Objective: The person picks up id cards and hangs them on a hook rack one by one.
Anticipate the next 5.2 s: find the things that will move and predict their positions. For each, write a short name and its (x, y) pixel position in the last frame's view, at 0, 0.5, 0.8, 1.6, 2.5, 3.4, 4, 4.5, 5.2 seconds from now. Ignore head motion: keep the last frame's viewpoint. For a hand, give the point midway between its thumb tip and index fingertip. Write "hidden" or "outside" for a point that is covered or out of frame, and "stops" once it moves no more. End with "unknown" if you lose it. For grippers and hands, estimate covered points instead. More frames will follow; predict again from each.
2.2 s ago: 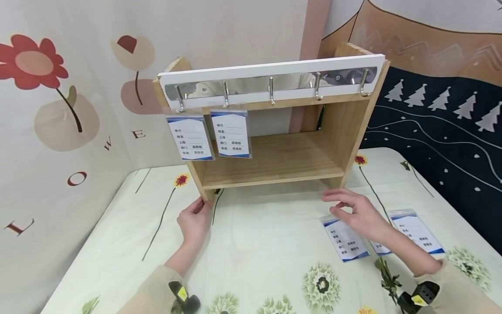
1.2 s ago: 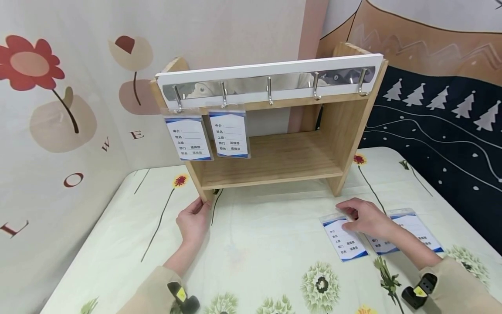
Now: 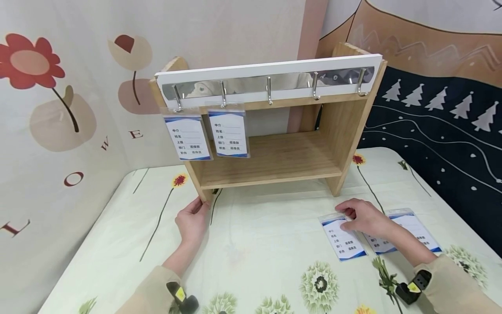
blue and white ID card in clear sleeve: (343, 237) (343, 237) (342, 237) (343, 237) (342, 236) (342, 236) (342, 236) (334, 231) (329, 231)
right hand: (332, 219) (332, 219) (332, 218) (332, 218) (332, 220) (330, 220) (329, 219) (325, 212) (322, 212)

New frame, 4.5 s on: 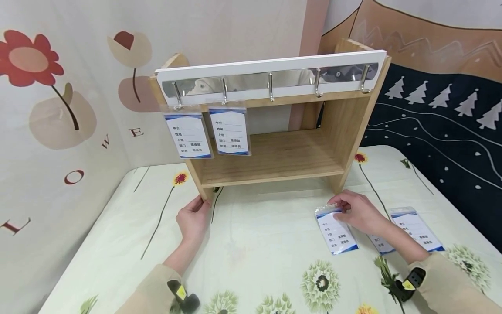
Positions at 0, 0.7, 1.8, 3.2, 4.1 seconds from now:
blue and white ID card in clear sleeve: (336, 230) (331, 230) (326, 232) (315, 234) (302, 213)
right hand: (326, 211) (324, 211) (319, 211) (312, 215) (305, 200)

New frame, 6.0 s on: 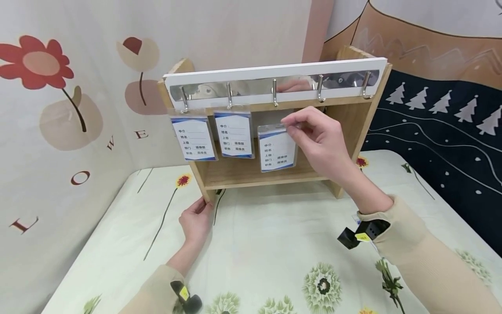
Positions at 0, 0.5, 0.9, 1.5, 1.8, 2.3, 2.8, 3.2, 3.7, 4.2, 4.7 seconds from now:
blue and white ID card in clear sleeve: (277, 148) (274, 132) (273, 134) (271, 135) (272, 136) (268, 137) (274, 131) stops
right hand: (280, 125) (280, 105) (279, 106) (276, 105) (276, 103) (276, 106) (280, 117) (290, 147) (304, 180) (318, 199) (332, 203)

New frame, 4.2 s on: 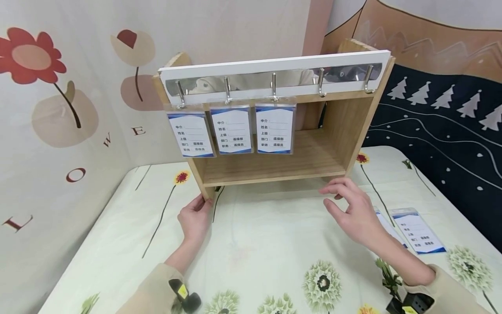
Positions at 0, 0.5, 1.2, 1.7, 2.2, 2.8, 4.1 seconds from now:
right hand: (318, 197) (332, 200) (335, 208) (335, 209) (339, 211) (351, 210) (362, 215)

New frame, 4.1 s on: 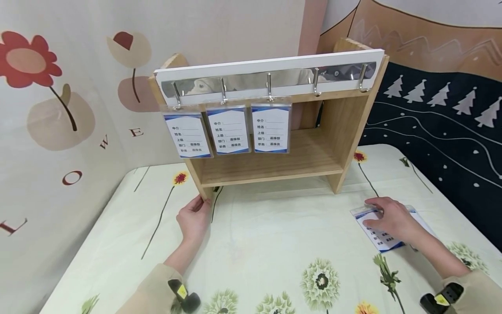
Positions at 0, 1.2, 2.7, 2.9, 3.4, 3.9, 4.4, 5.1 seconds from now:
blue and white ID card in clear sleeve: (378, 229) (380, 240) (358, 227) (354, 228) (346, 229) (333, 223) (324, 213) (321, 208)
right hand: (359, 213) (362, 220) (353, 208) (349, 208) (342, 208) (332, 206) (325, 201) (321, 196)

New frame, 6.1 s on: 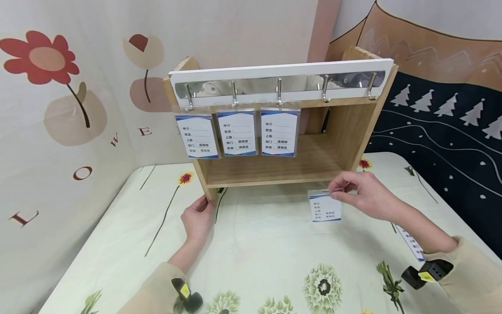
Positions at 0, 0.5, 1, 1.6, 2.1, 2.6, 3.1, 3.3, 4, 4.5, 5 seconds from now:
blue and white ID card in clear sleeve: (325, 206) (324, 195) (326, 181) (329, 167) (330, 153) (324, 134) (323, 128) (320, 129) (321, 132) (318, 132) (315, 128)
right hand: (325, 195) (325, 184) (328, 168) (333, 149) (338, 133) (337, 111) (335, 101) (333, 101) (334, 100) (330, 102) (331, 108)

